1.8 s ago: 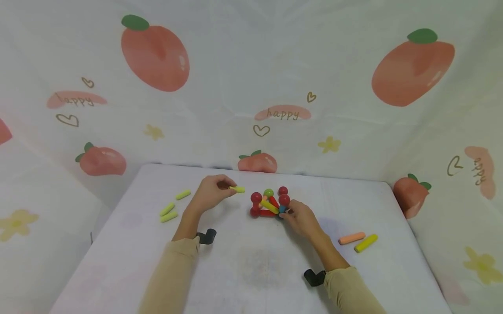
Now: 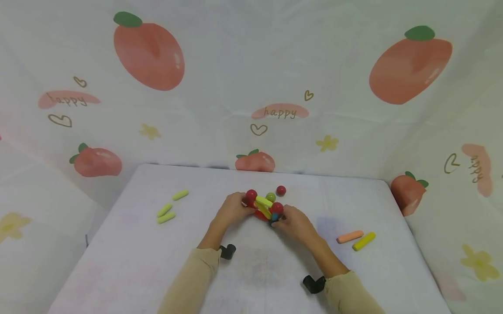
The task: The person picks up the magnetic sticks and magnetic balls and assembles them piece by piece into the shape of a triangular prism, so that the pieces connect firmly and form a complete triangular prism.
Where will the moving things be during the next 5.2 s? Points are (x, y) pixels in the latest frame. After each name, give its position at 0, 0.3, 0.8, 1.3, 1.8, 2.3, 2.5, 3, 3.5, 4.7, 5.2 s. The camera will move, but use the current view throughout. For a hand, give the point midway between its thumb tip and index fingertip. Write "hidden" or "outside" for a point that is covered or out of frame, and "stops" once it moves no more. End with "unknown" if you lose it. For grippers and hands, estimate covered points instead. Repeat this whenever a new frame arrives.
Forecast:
magnetic stick and ball structure: (265, 208) (263, 211) (268, 213) (271, 212) (276, 211) (276, 211) (276, 211) (276, 211) (275, 211) (293, 214) (300, 215)
short lime magnetic stick: (264, 201) (261, 205) (263, 203) (272, 198) (278, 197) (278, 197) (278, 198) (278, 198) (279, 198) (298, 202) (304, 203)
short lime magnetic stick: (166, 218) (166, 218) (166, 218) (166, 218) (166, 218) (166, 218) (172, 216) (190, 205) (259, 210) (283, 225) (290, 226)
left hand: (251, 207) (250, 205) (252, 228) (255, 212) (227, 202) (175, 213) (172, 216) (192, 207) (259, 212) (261, 192) (281, 190)
right hand: (273, 224) (275, 207) (277, 222) (282, 213) (286, 214) (286, 215) (286, 214) (285, 214) (285, 216) (303, 225) (308, 225)

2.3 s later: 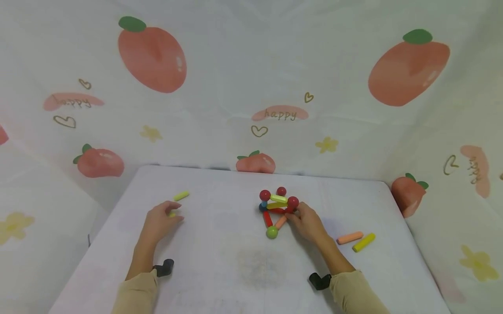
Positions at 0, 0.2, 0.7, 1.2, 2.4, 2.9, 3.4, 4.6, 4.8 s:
magnetic stick and ball structure: (277, 212) (276, 212) (276, 212) (276, 212) (293, 215) (300, 215) (298, 213) (274, 202) (273, 202)
short lime magnetic stick: (278, 198) (279, 199) (279, 199) (279, 198) (298, 203) (305, 204) (302, 201) (274, 189) (275, 189)
short lime magnetic stick: (172, 215) (173, 215) (191, 205) (260, 210) (282, 226) (289, 226) (287, 224) (270, 217) (269, 215)
red magnetic ball: (281, 191) (281, 191) (281, 191) (281, 191) (281, 191) (282, 190) (268, 184) (271, 205) (270, 206)
left hand: (176, 213) (174, 216) (193, 207) (259, 213) (262, 193) (281, 191) (269, 186) (268, 209) (258, 202)
right hand: (287, 215) (286, 215) (286, 215) (285, 217) (303, 226) (308, 226) (307, 224) (283, 206) (284, 211)

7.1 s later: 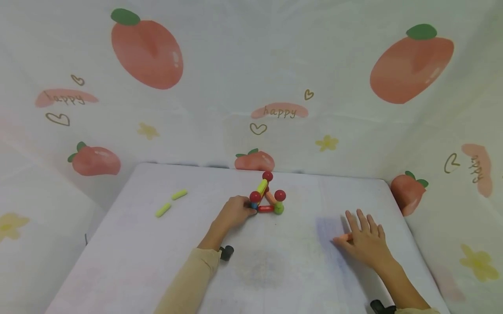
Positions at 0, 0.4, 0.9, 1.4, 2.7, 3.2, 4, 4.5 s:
long peach magnetic stick: (343, 238) (343, 236) (317, 223) (291, 182) (263, 201) (261, 201) (263, 201) (266, 202)
right hand: (340, 228) (337, 232) (318, 225) (288, 187) (263, 203) (261, 203) (261, 203) (274, 205)

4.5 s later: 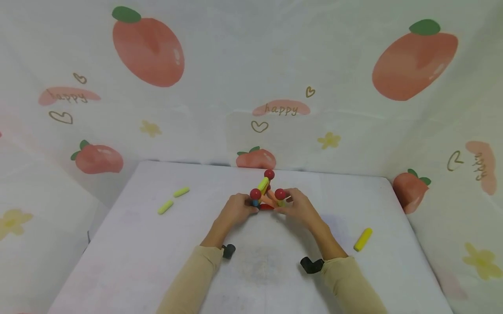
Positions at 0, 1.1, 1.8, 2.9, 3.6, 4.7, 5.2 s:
short lime magnetic stick: (281, 202) (284, 204) (284, 202) (284, 202) (285, 202) (272, 211) (255, 201)
short lime magnetic stick: (165, 208) (165, 208) (166, 206) (273, 190) (273, 193) (265, 193) (260, 182)
red magnetic ball: (280, 194) (286, 196) (287, 194) (287, 194) (286, 194) (273, 204) (254, 193)
left hand: (254, 208) (204, 190) (163, 206) (271, 193) (265, 195) (253, 195) (253, 207)

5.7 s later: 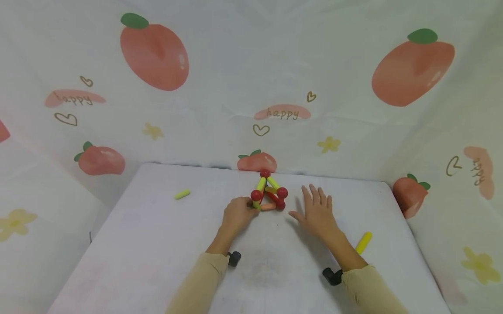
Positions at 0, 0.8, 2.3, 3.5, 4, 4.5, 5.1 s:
long yellow magnetic stick: (364, 242) (364, 242) (284, 178) (265, 199) (269, 200) stops
left hand: (254, 209) (254, 209) (255, 209) (254, 208) (255, 208) (250, 203) (178, 187)
right hand: (296, 201) (362, 225) (281, 181) (265, 202) (276, 201) (277, 207) (278, 207)

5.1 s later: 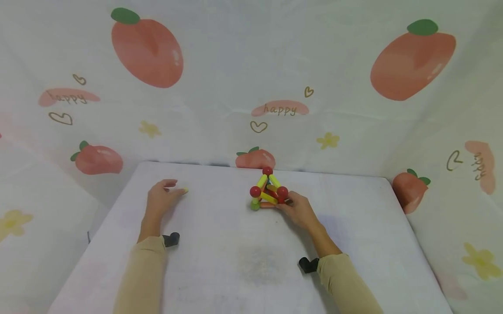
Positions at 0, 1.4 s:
short lime magnetic stick: (184, 191) (265, 182)
left hand: (176, 186) (262, 184)

